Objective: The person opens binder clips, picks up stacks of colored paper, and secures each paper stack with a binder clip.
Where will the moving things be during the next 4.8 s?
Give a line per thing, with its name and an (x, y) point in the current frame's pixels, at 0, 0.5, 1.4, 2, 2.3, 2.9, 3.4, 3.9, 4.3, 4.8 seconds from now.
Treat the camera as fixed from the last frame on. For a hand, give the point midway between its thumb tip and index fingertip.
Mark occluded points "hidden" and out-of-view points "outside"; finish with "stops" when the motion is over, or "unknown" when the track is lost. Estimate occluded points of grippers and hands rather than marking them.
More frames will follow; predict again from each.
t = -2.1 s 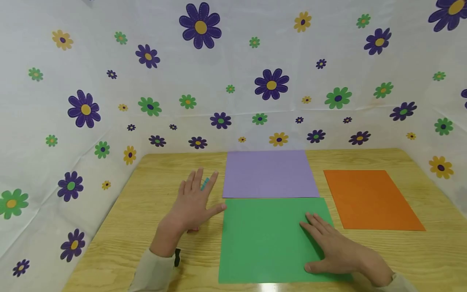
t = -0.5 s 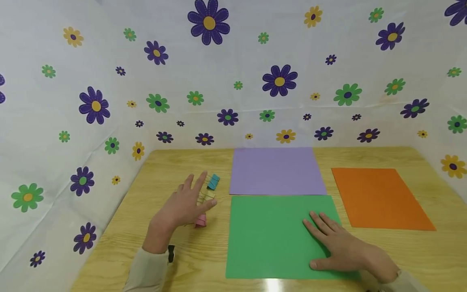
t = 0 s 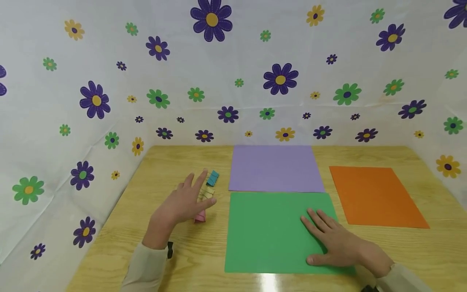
pink binder clip: (200, 216) (200, 216) (200, 216) (200, 213) (200, 213) (198, 217) (192, 210) (193, 206) (197, 198) (195, 177)
left hand: (205, 182) (199, 186) (185, 212) (186, 212) (187, 208) (185, 205) (180, 199) (178, 197) (182, 192) (181, 182)

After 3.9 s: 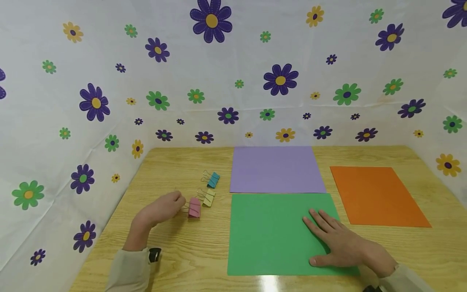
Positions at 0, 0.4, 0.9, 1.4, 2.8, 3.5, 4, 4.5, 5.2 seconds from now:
pink binder clip: (195, 208) (198, 200) (197, 178) (197, 175) (197, 152) (197, 152) stops
left hand: (179, 199) (183, 193) (182, 184) (184, 181) (182, 162) stops

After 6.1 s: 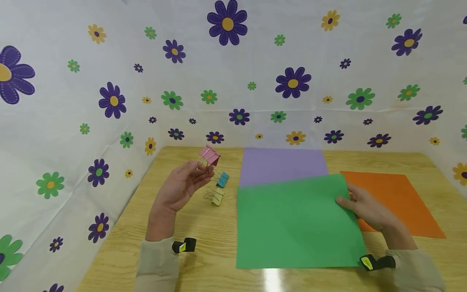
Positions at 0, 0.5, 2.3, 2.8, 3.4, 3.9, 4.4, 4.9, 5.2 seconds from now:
pink binder clip: (210, 156) (208, 155) (215, 165) (219, 165) (219, 163) (222, 164) (225, 168) (227, 172) (229, 174)
green paper stack: (297, 223) (296, 191) (316, 179) (317, 180) (319, 180) (319, 183) stops
left hand: (195, 164) (195, 163) (202, 169) (207, 173) (207, 171) (208, 174) (205, 173) (201, 176) (201, 178)
right hand: (320, 189) (327, 169) (352, 156) unknown

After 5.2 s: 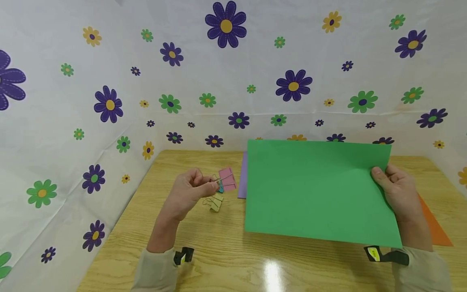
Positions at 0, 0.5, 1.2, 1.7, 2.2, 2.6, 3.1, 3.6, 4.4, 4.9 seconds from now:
pink binder clip: (228, 179) (229, 182) (233, 184) (233, 183) (233, 184) (235, 186) (239, 190) (239, 191) (240, 194) (238, 191)
green paper stack: (321, 191) (317, 189) (315, 190) (317, 190) (318, 190) (315, 192) (311, 193) (310, 193) (308, 196) (305, 194)
left hand: (199, 184) (201, 185) (204, 186) (203, 186) (203, 186) (205, 187) (209, 190) (209, 191) (209, 192) (208, 188)
right hand: (355, 164) (353, 164) (350, 164) (353, 164) (352, 164) (349, 165) (345, 165) stops

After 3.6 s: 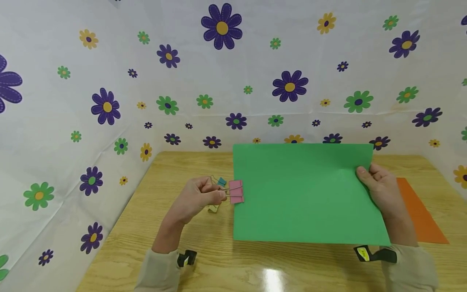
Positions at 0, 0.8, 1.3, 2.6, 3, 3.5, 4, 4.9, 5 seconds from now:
pink binder clip: (236, 191) (237, 194) (235, 191) (231, 186) (229, 184) (227, 183) (229, 193) (225, 190) (226, 190)
green paper stack: (307, 193) (305, 196) (302, 194) (296, 190) (293, 189) (290, 188) (293, 192) (288, 189) (288, 189)
left hand: (206, 192) (207, 193) (205, 188) (203, 184) (201, 183) (201, 182) (204, 193) (202, 190) (202, 190)
right hand: (341, 165) (339, 165) (338, 164) (333, 166) (328, 172) (324, 177) (326, 176) (323, 184) (324, 182)

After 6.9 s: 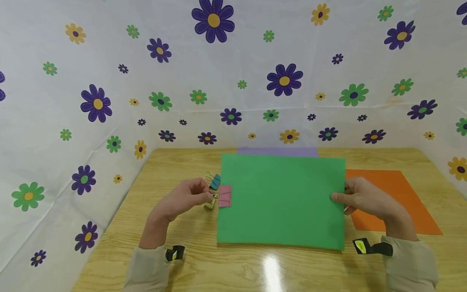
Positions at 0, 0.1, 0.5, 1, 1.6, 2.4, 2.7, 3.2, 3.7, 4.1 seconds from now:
pink binder clip: (225, 196) (226, 197) (226, 199) (231, 214) (232, 220) (232, 227) stops
green paper stack: (282, 201) (282, 202) (281, 205) (287, 219) (287, 228) (288, 237) (287, 239) (286, 237) stops
left hand: (204, 193) (205, 194) (206, 197) (210, 211) (212, 215) (213, 221) (214, 220) (214, 218) stops
right hand: (321, 195) (321, 196) (321, 199) (325, 210) (327, 216) (328, 224) (328, 226) stops

